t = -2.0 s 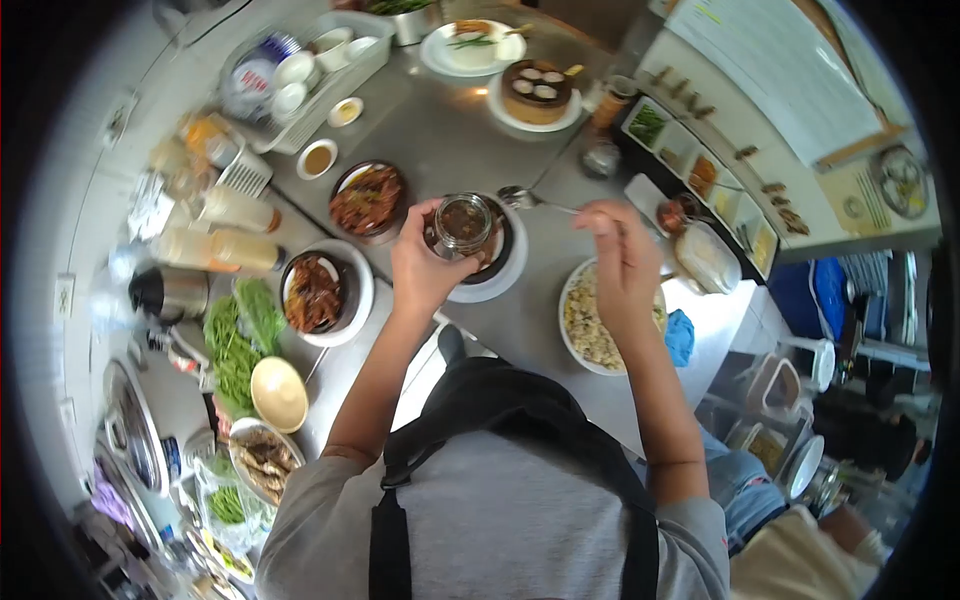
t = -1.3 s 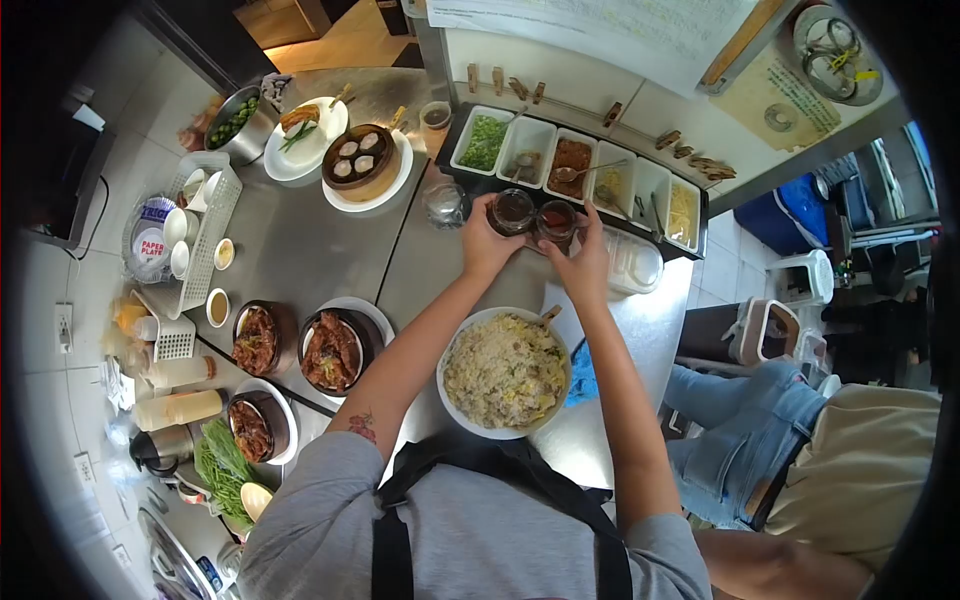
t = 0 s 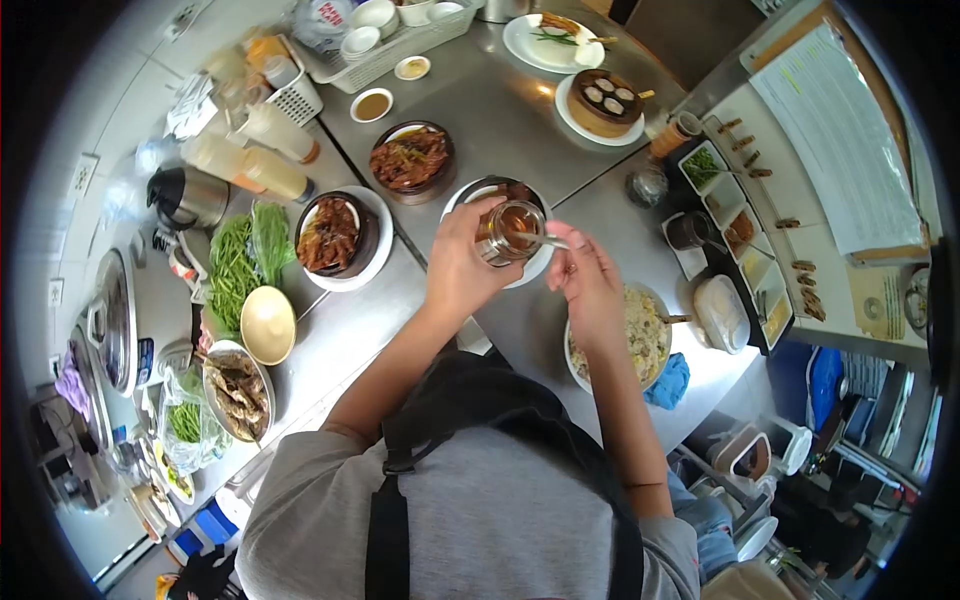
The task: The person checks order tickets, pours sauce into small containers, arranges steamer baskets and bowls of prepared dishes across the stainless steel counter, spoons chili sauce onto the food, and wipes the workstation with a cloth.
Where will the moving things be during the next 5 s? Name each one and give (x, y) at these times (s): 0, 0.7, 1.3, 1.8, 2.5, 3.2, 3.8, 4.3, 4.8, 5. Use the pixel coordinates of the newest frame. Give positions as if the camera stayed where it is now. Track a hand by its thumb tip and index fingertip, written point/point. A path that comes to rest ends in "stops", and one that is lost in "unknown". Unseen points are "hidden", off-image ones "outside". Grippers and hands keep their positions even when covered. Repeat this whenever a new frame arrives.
glass jar of red chili oil: (510, 232) (418, 229) (376, 190) (340, 164) (289, 195) (255, 259) (240, 257) (470, 241) (710, 273) (711, 265)
metal spoon: (547, 240) (499, 236) (382, 198) (392, 139) (321, 152) (293, 220) (301, 243) hidden hidden hidden
left hand: (517, 259)/(502, 203) (436, 254)/(409, 206) (393, 216)/(372, 168) (357, 186)/(337, 149) (309, 213)/(281, 181) (272, 274)/(243, 243) (257, 272)/(229, 243) (485, 268)/(467, 208) (704, 296)/(715, 259) (707, 291)/(716, 249)
right hand: (578, 237)/(549, 227) (526, 249)/(511, 234) (400, 189)/(396, 192) (427, 126)/(415, 133) (352, 162)/(342, 161) (319, 201)/(312, 212) (322, 241)/(316, 237) (488, 284)/(501, 238) (683, 398)/(696, 388) (666, 388)/(682, 377)

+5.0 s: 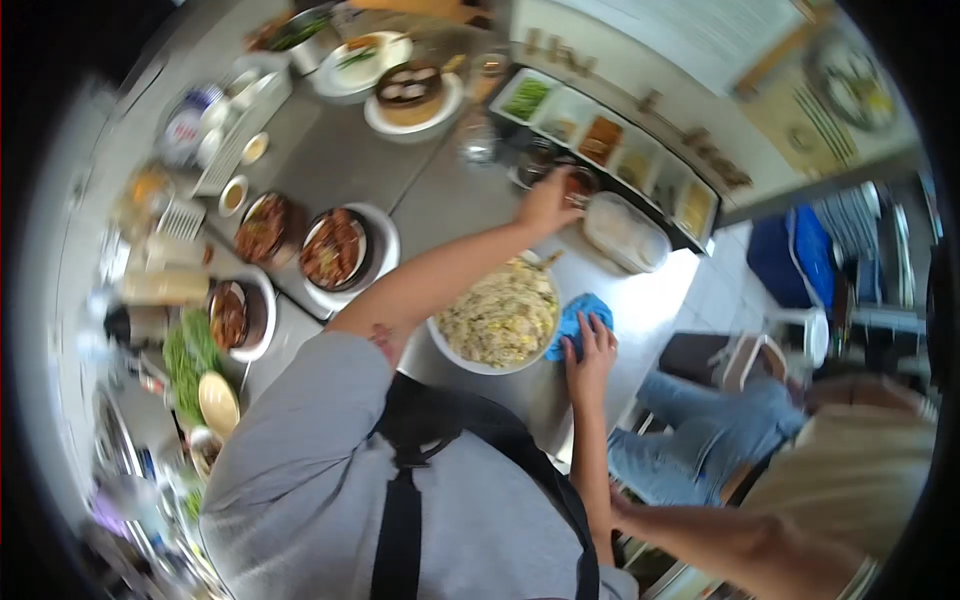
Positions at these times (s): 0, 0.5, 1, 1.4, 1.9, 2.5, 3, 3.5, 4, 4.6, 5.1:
blue cloth: (579, 324) (511, 369) (402, 223) (329, 357) (282, 292) (258, 358) (310, 370) (405, 178) (395, 180) stops
brown steamer basket of chicken feet: (270, 229) (270, 229) (270, 229) (270, 229) (270, 229) (270, 229) (270, 229) (270, 229) (264, 230) (199, 312) (211, 331)
left hand: (581, 217)/(570, 169) (393, 316)/(398, 301) (315, 291)/(307, 281) (231, 344)/(230, 329) (218, 309)/(220, 300) (223, 325)/(222, 316) (213, 322)/(215, 311) (225, 276)/(212, 242) (251, 268)/(238, 223) (192, 358)/(173, 313) (208, 373)/(187, 330)
right hand: (575, 338)/(586, 320) (518, 354)/(522, 348) (384, 231)/(380, 220) (300, 344)/(302, 333) (262, 310)/(257, 297) (242, 387)/(235, 364) (283, 389)/(273, 369) (361, 191)/(351, 151) (272, 249)/(243, 183) (208, 334)/(163, 272) (219, 356)/(174, 303)

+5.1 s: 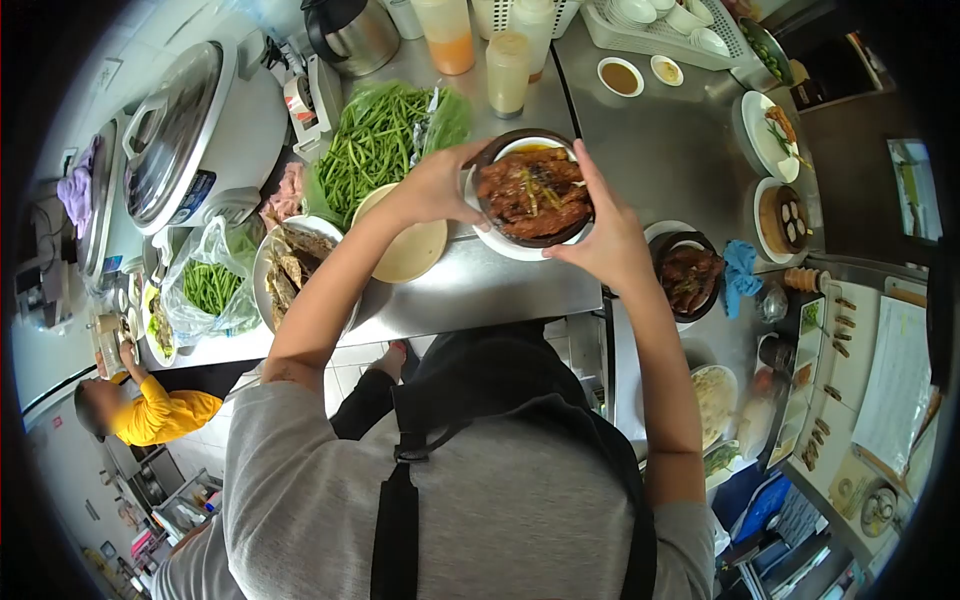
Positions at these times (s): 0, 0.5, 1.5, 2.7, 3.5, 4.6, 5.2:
blue cloth: (739, 276) (739, 276) (735, 299) (691, 183) (726, 308) (672, 336) (672, 336)
dark steamer basket of chicken feet: (686, 276) (686, 276) (686, 276) (686, 276) (692, 279) (694, 273) (690, 248)
white round plate: (672, 270) (672, 270) (672, 270) (672, 270) (683, 284) (692, 284) (671, 253)
left hand: (480, 225)/(493, 143) (486, 219)/(504, 130) (670, 307)/(706, 251) (631, 305)/(655, 249) (671, 312)/(711, 228) (652, 337)/(654, 325) (636, 234)/(637, 208)
right hand: (549, 250)/(583, 141) (545, 246)/(596, 148) (734, 285)/(753, 281) (707, 196)/(717, 177) (703, 332)/(707, 319) (780, 357)/(781, 351) (846, 349)/(844, 339)

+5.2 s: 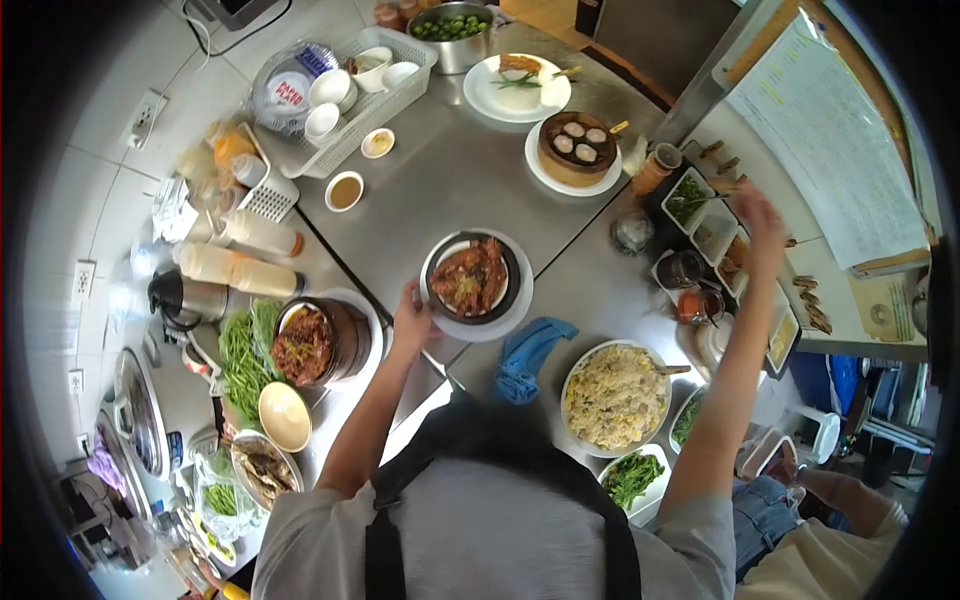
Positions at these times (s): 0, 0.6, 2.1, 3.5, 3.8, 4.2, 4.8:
dark steamer basket of chicken feet: (473, 277) (434, 214) (436, 190) stops
white round plate: (478, 288) (445, 226) (442, 206) stops
wooden clothespin: (729, 190) (489, 163) stops
long paper order ticket: hidden hidden hidden hidden hidden (232, 49) (468, 317)
left hand: (428, 303)/(420, 281) (409, 252)/(396, 240) (468, 313)/(464, 275) unknown
right hand: (736, 196)/(728, 187) (522, 197)/(548, 186) (480, 290)/(483, 285) (553, 328)/(577, 288) (524, 341)/(530, 324) (518, 363)/(521, 358) (472, 344)/(472, 330)

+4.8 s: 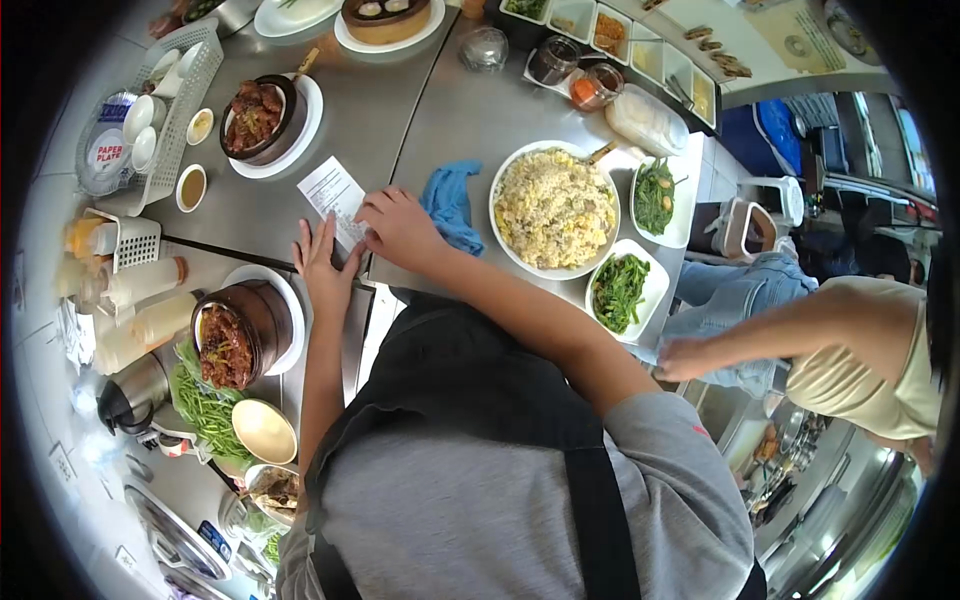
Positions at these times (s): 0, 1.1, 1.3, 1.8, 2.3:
long paper order ticket: (339, 202) (271, 252) stops
right hand: (373, 236)/(364, 222) (349, 214)/(345, 211) (348, 218)/(343, 214) (369, 194)/(363, 192) (344, 229)/(339, 226)

